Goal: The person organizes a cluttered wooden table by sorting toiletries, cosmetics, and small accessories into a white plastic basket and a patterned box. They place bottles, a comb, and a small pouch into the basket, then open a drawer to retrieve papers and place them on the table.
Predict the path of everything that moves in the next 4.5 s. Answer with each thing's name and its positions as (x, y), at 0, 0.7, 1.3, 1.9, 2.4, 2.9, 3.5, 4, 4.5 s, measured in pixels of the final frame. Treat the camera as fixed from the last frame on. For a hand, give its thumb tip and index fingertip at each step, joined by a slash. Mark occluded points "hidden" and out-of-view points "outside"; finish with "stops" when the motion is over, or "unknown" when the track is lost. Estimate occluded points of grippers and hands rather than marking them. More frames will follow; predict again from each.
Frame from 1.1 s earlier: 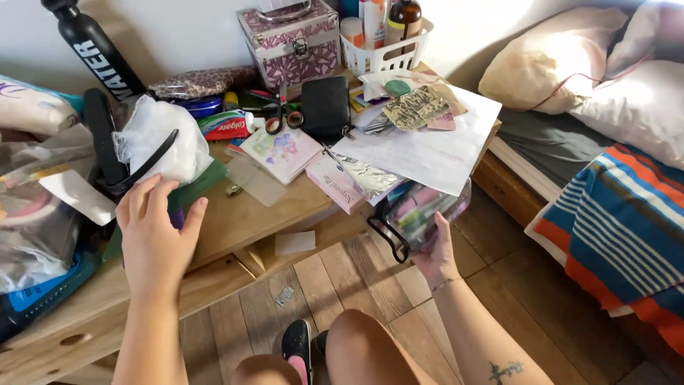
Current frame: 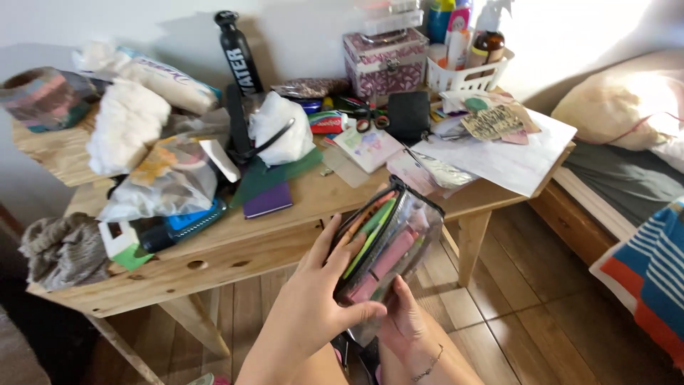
clear pencil pouch with black trim: (387, 244) (366, 163) (344, 113) stops
left hand: (385, 307)/(364, 235) (335, 183)/(345, 159) (316, 109)/(309, 93) (343, 170)/(321, 127) (382, 240)/(377, 216) (362, 242)/(365, 245) (350, 244)/(365, 241) (348, 235)/(353, 220) (341, 234)/(357, 209)
right hand: (395, 275)/(367, 257) (368, 201)/(372, 197) (372, 211)/(375, 195) (400, 211)/(398, 199) (430, 224)/(434, 211) (423, 187)/(424, 181) (429, 186)/(408, 185) (401, 206)/(397, 206) (400, 204)/(401, 203)

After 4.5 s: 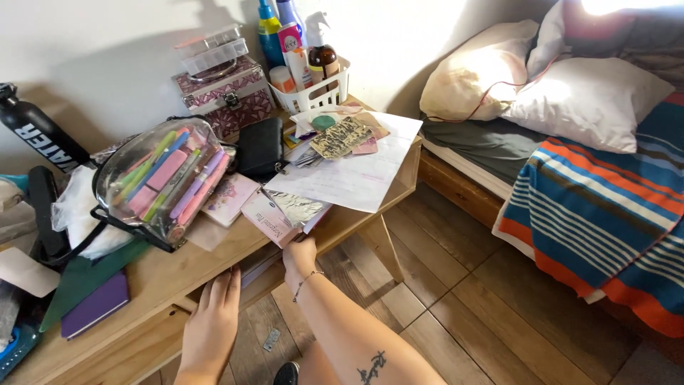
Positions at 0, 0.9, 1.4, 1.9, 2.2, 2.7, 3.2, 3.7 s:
stack of papers and notebooks: (265, 262) (277, 269) (279, 273) (279, 280) (274, 279) (268, 286) (261, 291) (266, 299)
left hand: (226, 302)/(235, 269) (262, 308)/(249, 269) (257, 314)/(271, 280) (269, 322)/(280, 290) (247, 327)/(283, 274) (295, 325)/(270, 273) (201, 318)/(208, 330) (209, 307)/(248, 305)
right hand: (290, 242)/(293, 239) (290, 267)/(304, 250) (300, 281)/(316, 268) (343, 241)/(344, 244) (337, 205)/(351, 217) (337, 217)/(340, 220) (340, 190)/(328, 218) (329, 221)/(332, 227)

